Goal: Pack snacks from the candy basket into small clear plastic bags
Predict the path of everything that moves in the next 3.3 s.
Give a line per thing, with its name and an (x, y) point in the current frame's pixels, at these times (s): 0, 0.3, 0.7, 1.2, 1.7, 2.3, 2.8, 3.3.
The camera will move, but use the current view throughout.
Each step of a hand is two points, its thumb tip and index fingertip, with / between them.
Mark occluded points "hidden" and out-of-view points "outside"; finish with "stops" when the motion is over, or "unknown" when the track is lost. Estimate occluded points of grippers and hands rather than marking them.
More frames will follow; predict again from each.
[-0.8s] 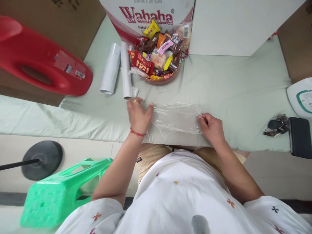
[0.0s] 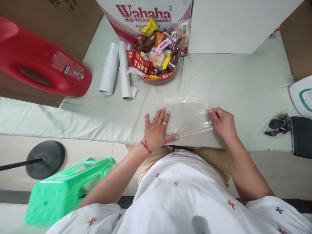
left hand: (177, 135)/(170, 113) (177, 136)/(170, 112) (176, 140)/(169, 113) (175, 141)/(170, 113) (175, 141)/(169, 112) (174, 143)/(168, 113) (178, 117)/(179, 110) (176, 111)/(172, 98)
right hand: (208, 110)/(208, 117) (205, 127)/(206, 124) (217, 122)/(218, 125) (200, 94)/(203, 95) (205, 132)/(207, 127) (180, 131)/(177, 129) (164, 147)/(160, 138) (175, 132)/(169, 126)

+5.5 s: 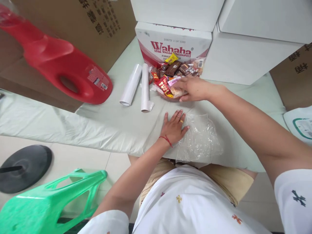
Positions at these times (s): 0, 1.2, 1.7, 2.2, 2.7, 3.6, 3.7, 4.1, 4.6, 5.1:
clear plastic wrap sheet: (196, 137) (196, 137) (202, 135) (206, 138) (204, 139) (205, 127) (206, 127) (204, 126) (200, 128) (200, 129)
pale orange snack in clear wrapper: (177, 90) (193, 132) (195, 134) (195, 134) (195, 134) (202, 132) (203, 132) (202, 130) (198, 130) (198, 130)
right hand: (180, 100)/(174, 87) (189, 159)/(190, 142) (194, 150)/(193, 152) (209, 158)/(208, 159) (216, 146)/(216, 148) (219, 141)/(214, 136) (218, 141)/(214, 134) (218, 142)/(213, 131) (215, 146)/(202, 141) (215, 146)/(200, 139)

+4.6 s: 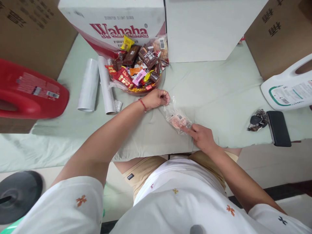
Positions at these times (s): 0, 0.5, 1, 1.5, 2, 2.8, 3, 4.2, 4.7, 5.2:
clear plastic wrap sheet: (177, 119) (178, 119) (180, 122) (183, 126) (178, 120) (178, 118) (177, 118) (182, 130) (218, 127) (249, 42)
pale orange snack in clear wrapper: (178, 121) (179, 121) (179, 122) (181, 122) (179, 121) (180, 120) (179, 120) (183, 130) (218, 126) (249, 42)
left hand: (168, 104)/(168, 102) (172, 109)/(180, 89) (166, 119)/(173, 117) (182, 129)/(178, 117) (180, 130)/(178, 118) (177, 129)/(182, 125) (178, 129)/(182, 124) (179, 124)/(179, 129) (177, 140)/(173, 139) (147, 135)/(148, 135)
right hand: (195, 133)/(183, 131) (196, 133)/(180, 130) (194, 138)/(181, 134) (204, 138)/(192, 131) (187, 130)/(183, 131) (172, 109)/(171, 102) (170, 108)/(170, 108) (183, 123)/(183, 130) (215, 120)/(219, 120) (242, 77)/(236, 83)

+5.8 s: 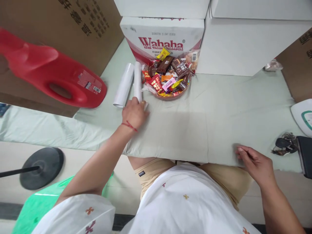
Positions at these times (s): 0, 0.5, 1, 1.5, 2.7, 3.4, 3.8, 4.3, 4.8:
clear plastic wrap sheet: (146, 106) (180, 136) (191, 143) (192, 140) (208, 150) (209, 149) (207, 144) (210, 145) (204, 144)
left hand: (148, 109)/(146, 105) (180, 139)/(174, 136) (190, 142)/(184, 144) (185, 139)/(180, 141) (196, 144)/(190, 142) (196, 143)/(184, 128) (181, 132)/(177, 133) (213, 154)/(210, 154) (194, 135)/(189, 138)
right hand: (238, 150)/(236, 148) (209, 143)/(203, 141) (199, 141)/(198, 144) (202, 139)/(202, 143) (224, 148)/(222, 151) (237, 151)/(234, 153) (237, 147)/(236, 148) (220, 140)/(220, 144) (230, 132)/(227, 135)

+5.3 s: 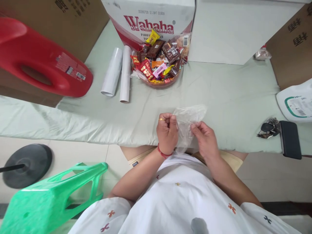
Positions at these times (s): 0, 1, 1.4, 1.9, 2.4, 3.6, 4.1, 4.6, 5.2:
clear plastic wrap sheet: (188, 124) (189, 120) (187, 121) (186, 121) (187, 123) (179, 122) (177, 119) (182, 112) (181, 113)
left hand: (176, 114)/(173, 118) (186, 123)/(183, 131) (180, 120)/(181, 128) (187, 129)/(187, 134) (182, 128)/(181, 133) (175, 127)/(166, 117) (157, 107)/(156, 114) (175, 115)/(172, 106) (177, 121)/(170, 105)
right hand: (191, 125)/(192, 130) (209, 116)/(202, 119) (197, 124)/(197, 126) (204, 124)/(205, 121) (201, 124)/(201, 127) (188, 110)/(189, 116) (195, 107)/(196, 112) (196, 103)/(198, 108) (200, 127)/(202, 122)

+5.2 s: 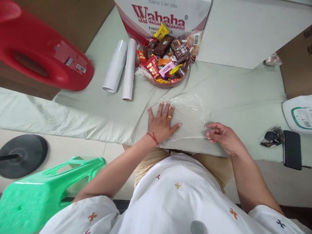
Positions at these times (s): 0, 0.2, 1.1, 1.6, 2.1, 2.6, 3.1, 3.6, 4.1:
clear plastic wrap sheet: (186, 117) (185, 117) (183, 122) (182, 124) (181, 119) stops
brown chocolate snack packet: (163, 45) (163, 45) (163, 45) (163, 45) (163, 45) (159, 48) (188, 91) (180, 115) (181, 116)
left hand: (180, 124)/(174, 107) (180, 123)/(174, 107) (177, 117)/(174, 105) (181, 122)/(174, 106) (182, 121)/(169, 104) unknown
right hand: (205, 133)/(207, 127) (207, 132)/(209, 129) (171, 145)/(170, 148) (186, 102)/(188, 94) (208, 79)/(210, 81) (155, 49)/(161, 49) (180, 86)/(177, 82) (172, 91)/(172, 86) (172, 57)/(183, 51)

